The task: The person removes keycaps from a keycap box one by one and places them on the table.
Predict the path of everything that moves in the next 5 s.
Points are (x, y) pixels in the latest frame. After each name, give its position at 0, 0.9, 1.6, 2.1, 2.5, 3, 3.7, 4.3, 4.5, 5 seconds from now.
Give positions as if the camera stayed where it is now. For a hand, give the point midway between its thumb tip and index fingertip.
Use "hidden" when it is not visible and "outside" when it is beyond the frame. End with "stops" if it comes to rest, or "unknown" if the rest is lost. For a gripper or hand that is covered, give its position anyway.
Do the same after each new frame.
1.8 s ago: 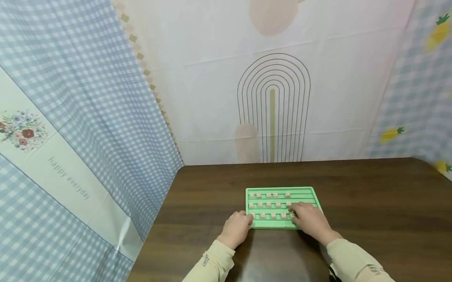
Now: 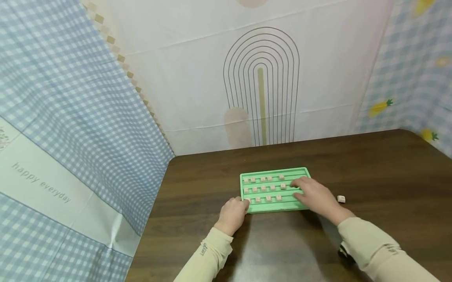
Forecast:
pale pink keycap: (278, 197) (307, 177) (350, 199) stops
pale pink keycap: (268, 198) (268, 198) (268, 198) (268, 198) (268, 198) (268, 199) (299, 183) (362, 195) (361, 202) (360, 202)
right hand: (293, 191) (306, 179) (348, 200) (348, 197) (307, 188) (267, 199) (298, 183) (358, 196) (357, 203) (355, 194)

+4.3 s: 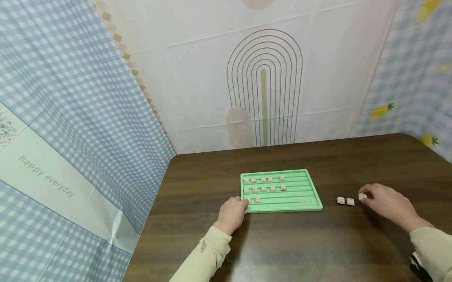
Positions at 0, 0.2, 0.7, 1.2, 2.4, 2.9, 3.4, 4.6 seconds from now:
pale pink keycap: (258, 200) (258, 200) (258, 200) (258, 200) (278, 188) (357, 185) (372, 204) (370, 204)
right hand: (358, 198) (357, 204) (355, 196) (294, 182) (278, 190) (354, 186) (371, 206) (267, 194)

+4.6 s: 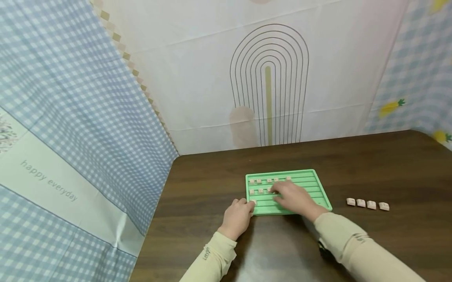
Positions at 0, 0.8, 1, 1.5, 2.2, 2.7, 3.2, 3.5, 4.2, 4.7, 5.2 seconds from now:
pale pink keycap: (254, 202) (254, 201) (261, 193) (332, 189) (338, 200) stops
pale pink keycap: (290, 188) (290, 188) (290, 188) (290, 188) (290, 188) (290, 188) (290, 188) (289, 188) (329, 178) (336, 190) (337, 190)
right hand: (274, 196) (257, 200) (263, 194) (331, 190) (338, 199) (315, 184) (288, 188) (289, 188) (327, 179) (336, 189) (328, 183)

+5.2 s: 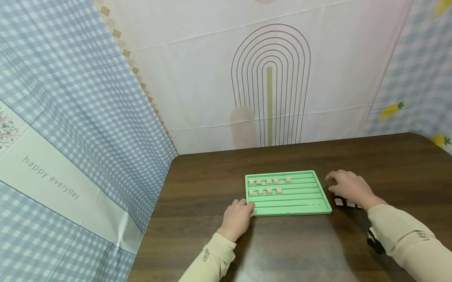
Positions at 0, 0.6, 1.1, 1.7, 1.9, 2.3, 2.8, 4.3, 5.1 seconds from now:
pale pink keycap: (279, 190) (280, 190) (279, 190) (289, 184) (312, 177) (349, 189) (347, 191) stops
pale pink keycap: (269, 190) (269, 190) (269, 190) (269, 190) (269, 190) (269, 190) (269, 190) (269, 191) (346, 175)
right hand: (328, 185) (280, 189) (278, 190) (287, 184) (309, 179) (346, 188) (345, 190) (267, 190) (342, 176)

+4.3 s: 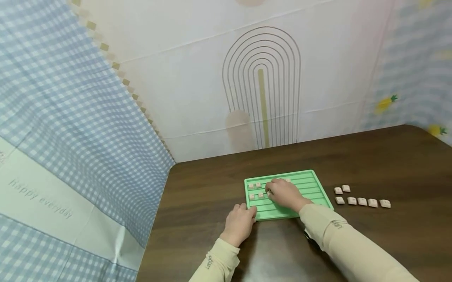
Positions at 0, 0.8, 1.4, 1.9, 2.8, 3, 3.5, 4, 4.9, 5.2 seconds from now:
pale pink keycap: (269, 193) (346, 173) (355, 189) stops
pale pink keycap: (261, 195) (261, 195) (261, 195) (261, 195) (260, 194) (260, 195) (262, 191) (345, 173) (366, 190) (366, 190)
right hand: (267, 192) (341, 173) (354, 189) (343, 180) (260, 194) (260, 194) (263, 190) (342, 174) (364, 187) (347, 174)

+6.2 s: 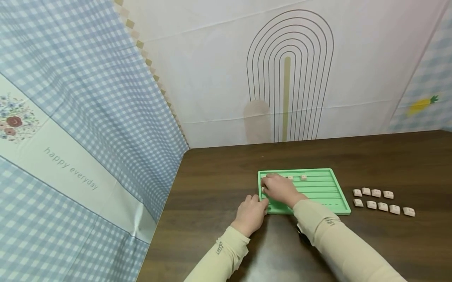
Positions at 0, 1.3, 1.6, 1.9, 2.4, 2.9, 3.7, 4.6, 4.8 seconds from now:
pale pink keycap: (264, 189) (370, 173) (403, 190) (399, 196) stops
pale pink keycap: (304, 177) (304, 177) (304, 177) (304, 177) (304, 177) (304, 177) (303, 176) (356, 209) (359, 213)
right hand: (264, 188) (365, 171) (399, 191) (397, 196) (371, 175) (303, 176) (303, 175) (357, 209) (360, 212)

